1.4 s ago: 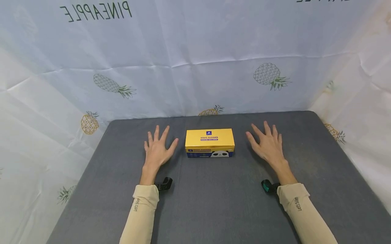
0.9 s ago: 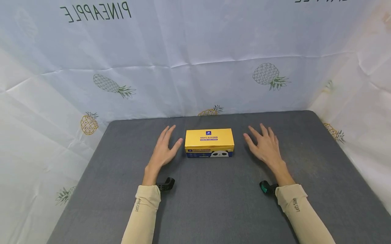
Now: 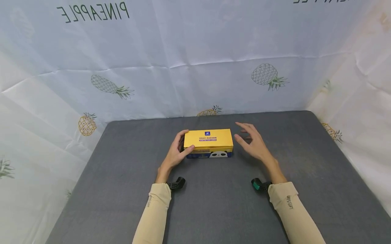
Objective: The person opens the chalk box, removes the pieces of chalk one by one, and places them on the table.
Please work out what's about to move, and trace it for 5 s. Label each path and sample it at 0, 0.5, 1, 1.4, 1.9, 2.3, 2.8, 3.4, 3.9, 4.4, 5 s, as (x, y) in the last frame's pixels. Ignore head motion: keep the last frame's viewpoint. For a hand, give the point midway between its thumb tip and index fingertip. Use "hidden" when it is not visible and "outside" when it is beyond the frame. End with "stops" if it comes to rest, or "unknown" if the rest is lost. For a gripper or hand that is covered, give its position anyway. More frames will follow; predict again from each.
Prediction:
right hand: (236, 130) (226, 137) (227, 138) (227, 138) (226, 139) (226, 138) (226, 140) (229, 147) (229, 137) (229, 128) (230, 117)

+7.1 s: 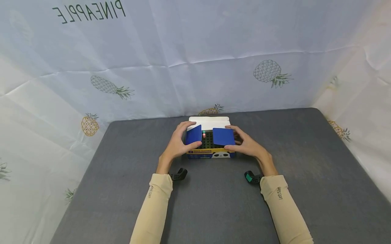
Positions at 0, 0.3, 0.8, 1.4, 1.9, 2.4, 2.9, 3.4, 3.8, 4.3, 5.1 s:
left hand: (198, 132) (205, 130) (200, 129) (178, 129) (175, 138) (187, 135) (191, 138) stops
right hand: (226, 137) (226, 136) (226, 137) (226, 136) (226, 136) (226, 136) (226, 136) (226, 136) (227, 135) (217, 131) (227, 126)

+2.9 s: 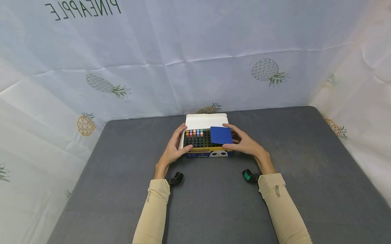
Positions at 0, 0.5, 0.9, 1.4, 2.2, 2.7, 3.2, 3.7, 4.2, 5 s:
right hand: (224, 135) (224, 135) (225, 134) (215, 130) (224, 125) (237, 130) (239, 136) (229, 134) (216, 133) (201, 136)

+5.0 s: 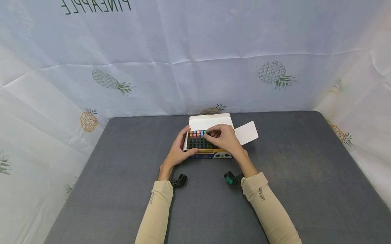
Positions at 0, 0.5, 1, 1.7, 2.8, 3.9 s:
pink chalk stick: (205, 135) (206, 134) (205, 131) (206, 130) (222, 151) (256, 161)
right hand: (205, 136) (205, 137) (204, 131) (202, 128) (224, 151) (258, 158)

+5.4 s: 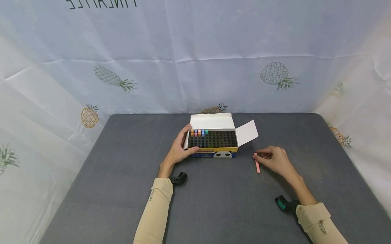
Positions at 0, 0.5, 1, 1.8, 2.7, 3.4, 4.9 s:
green chalk stick: (206, 131) (206, 131) (206, 131) (206, 131) (206, 129) (206, 124) (228, 157)
right hand: (257, 157) (263, 136) (234, 124) (206, 133) (206, 130) (205, 124) (229, 154)

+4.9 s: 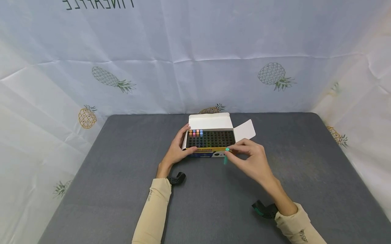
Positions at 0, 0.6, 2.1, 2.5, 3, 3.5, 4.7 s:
green chalk stick: (226, 157) (255, 161) (262, 162) stops
right hand: (227, 154) (258, 157) (261, 156) (262, 155) (262, 151) (266, 127) (199, 132)

